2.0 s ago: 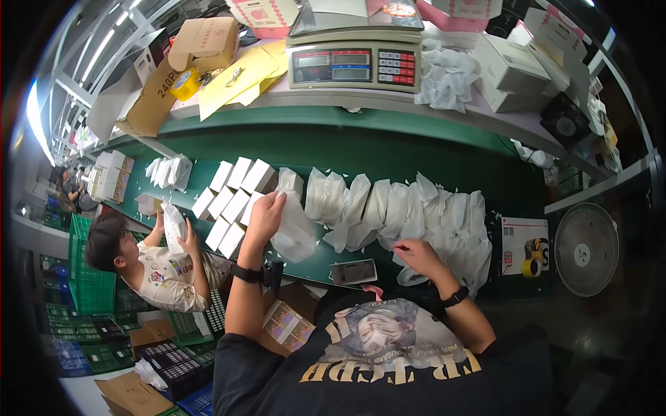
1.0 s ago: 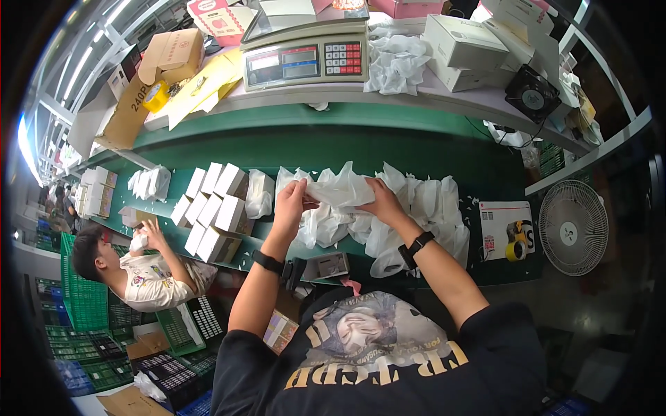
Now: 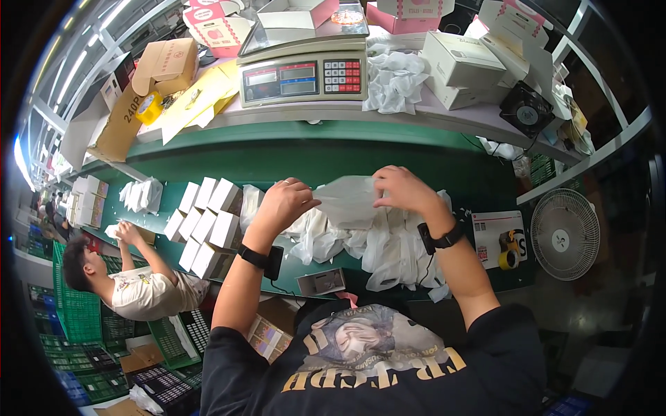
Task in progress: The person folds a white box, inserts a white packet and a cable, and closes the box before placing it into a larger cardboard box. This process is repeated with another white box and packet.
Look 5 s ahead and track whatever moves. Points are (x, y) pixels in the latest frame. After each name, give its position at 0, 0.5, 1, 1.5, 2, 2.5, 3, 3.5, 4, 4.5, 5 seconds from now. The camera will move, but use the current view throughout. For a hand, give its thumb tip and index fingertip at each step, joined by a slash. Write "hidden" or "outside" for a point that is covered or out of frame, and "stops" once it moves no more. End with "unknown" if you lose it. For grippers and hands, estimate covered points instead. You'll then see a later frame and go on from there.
white plastic-wrapped packet: (348, 203) (352, 202) (351, 206) (352, 205) (352, 202) (350, 201) (353, 204) (351, 217) (354, 213) (350, 209) (320, 311)
left hand: (315, 204)/(309, 199) (338, 224)/(335, 196) (342, 203)/(343, 198) (331, 193)/(334, 199) (330, 187)/(334, 193) (337, 192)/(340, 191) (342, 199)/(343, 200) (329, 200)/(321, 192) (348, 230)/(348, 202) (342, 217)/(333, 190) (301, 302)/(304, 295)
right hand: (378, 205)/(379, 194) (374, 225)/(384, 189) (366, 203)/(369, 194) (378, 192)/(373, 191) (375, 187)/(371, 192) (370, 199)/(366, 194) (371, 198)/(368, 193) (367, 200)/(366, 202) (361, 218)/(364, 194) (357, 221)/(363, 197) (334, 299)/(328, 295)

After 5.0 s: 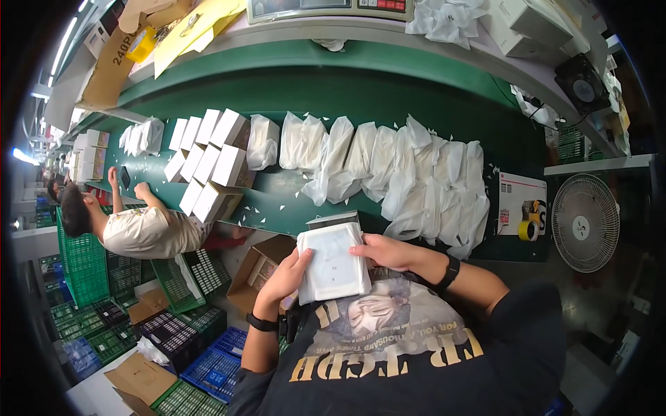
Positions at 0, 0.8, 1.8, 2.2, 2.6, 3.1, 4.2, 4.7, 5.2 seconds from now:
white plastic-wrapped packet: (332, 262) (338, 241) (338, 230) (339, 230) (339, 230) hidden hidden hidden hidden
left hand: (311, 251)/(314, 242) (324, 252)/(315, 234) (333, 252)/(326, 240) (326, 244)/(317, 236) (324, 236)/(319, 236) (311, 220)/(320, 220) (333, 245)/(334, 219) (335, 241)/(329, 213) (341, 233)/(320, 207)
right hand: (349, 251)/(341, 244) (360, 222)/(353, 237) (360, 248)/(356, 234) (370, 236)/(365, 226) (358, 238)/(353, 229) (352, 211)/(350, 217) (354, 244)/(340, 225) (355, 235)/(340, 218) (340, 215)/(347, 221)

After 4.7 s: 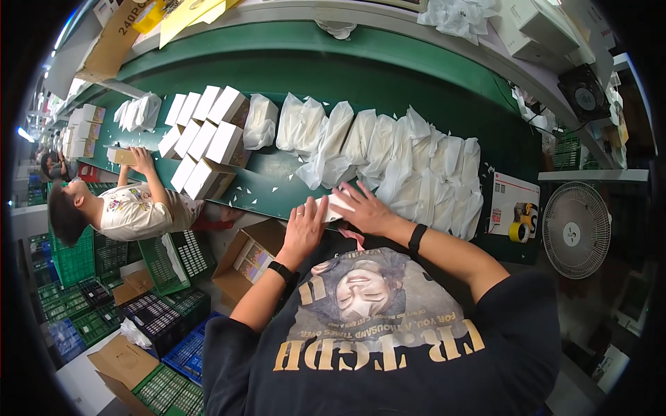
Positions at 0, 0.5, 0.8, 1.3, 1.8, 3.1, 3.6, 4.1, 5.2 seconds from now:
white and gold product box: (335, 209) (329, 198) (329, 197) (329, 197) (328, 197) (336, 184) (346, 203) (334, 209) (344, 205)
coiled white cable: (196, 5) (196, 5) (196, 5) (196, 5) (196, 5) (196, 5) (196, 5) (196, 5) (125, 68)
left hand: (327, 225)/(322, 196) (333, 218)/(314, 190) (333, 218)/(316, 190) (333, 218)/(315, 190) (334, 220)/(314, 191) (345, 205)/(326, 178) (345, 218)/(344, 197) (270, 139)/(271, 135) (119, 107)/(129, 78)
right hand: (347, 220)/(334, 202) (334, 199)/(340, 206) (330, 200)/(339, 208) (336, 200)/(342, 210) (334, 202)/(348, 211) (350, 197)/(354, 201) (352, 217)/(338, 190) (353, 217)/(341, 191) (357, 215)/(352, 188)

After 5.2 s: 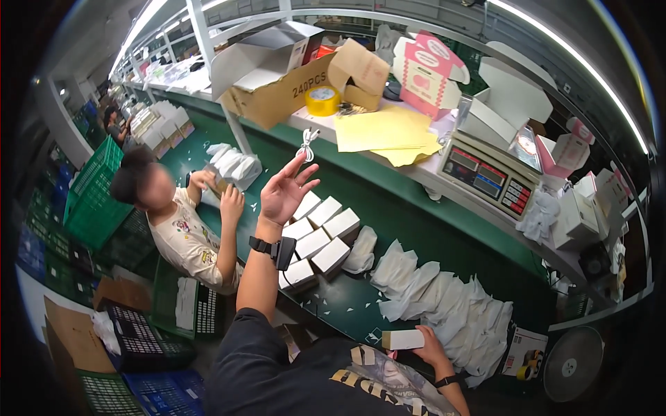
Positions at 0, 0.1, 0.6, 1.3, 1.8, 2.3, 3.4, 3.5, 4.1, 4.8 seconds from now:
coiled white cable: (308, 145) (288, 152) (262, 197) (299, 228) (297, 239) (299, 239) hidden hidden hidden hidden
left hand: (282, 173)/(302, 155) (269, 181)/(285, 163) (253, 221)/(261, 204) (249, 289)/(292, 245) (284, 263)/(289, 246) (293, 260)/(292, 240) (276, 235)/(278, 227) (273, 234)/(277, 227) (338, 324)/(341, 311) unknown

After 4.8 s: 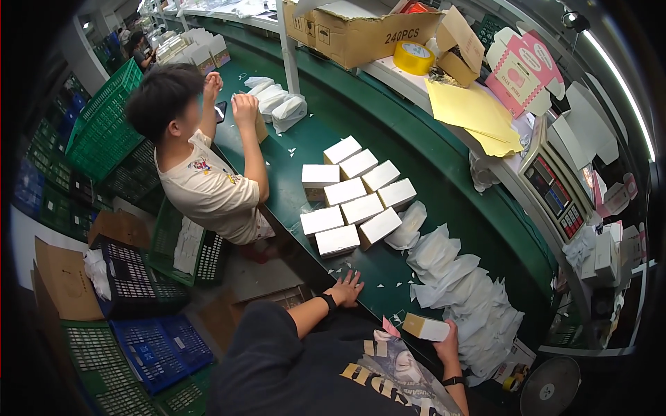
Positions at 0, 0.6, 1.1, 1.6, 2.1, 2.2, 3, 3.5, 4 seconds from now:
white and gold product box: (427, 328) (426, 323) (421, 331) (356, 346) (276, 334) (281, 327) (297, 311) stops
right hand: (432, 340)/(447, 321) (429, 335)/(441, 315) (424, 341)/(428, 315) (397, 340)/(393, 321) (392, 315)/(394, 310) (386, 305)/(393, 306) (385, 311)/(397, 318) (377, 302)/(393, 311) (377, 316)/(382, 314)

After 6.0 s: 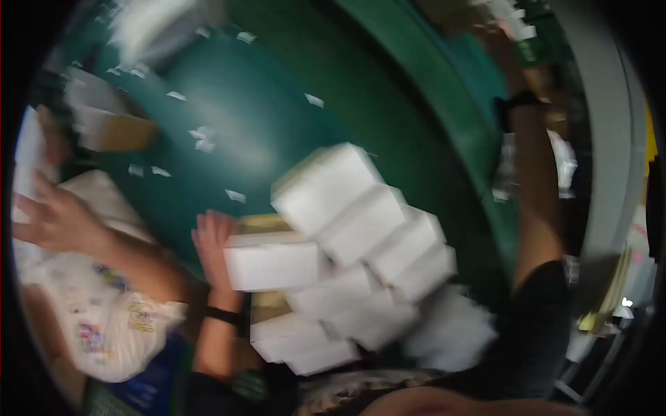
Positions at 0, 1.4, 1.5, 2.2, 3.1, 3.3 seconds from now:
open white and gold box: hidden (498, 137) (495, 182) outside (370, 342) (370, 344)
open white and gold box: hidden (525, 179) (524, 213) (457, 405) (419, 370) (416, 364)
left hand: (240, 242)/(228, 218) (249, 221)/(244, 202) (235, 232)/(232, 215) outside (358, 356)/(363, 354) (356, 356)/(360, 354)
right hand: (473, 50)/(473, 44) (509, 195)/(506, 188) (503, 238)/(502, 225) outside/(436, 415) (408, 391)/(409, 387) (407, 384)/(408, 381)

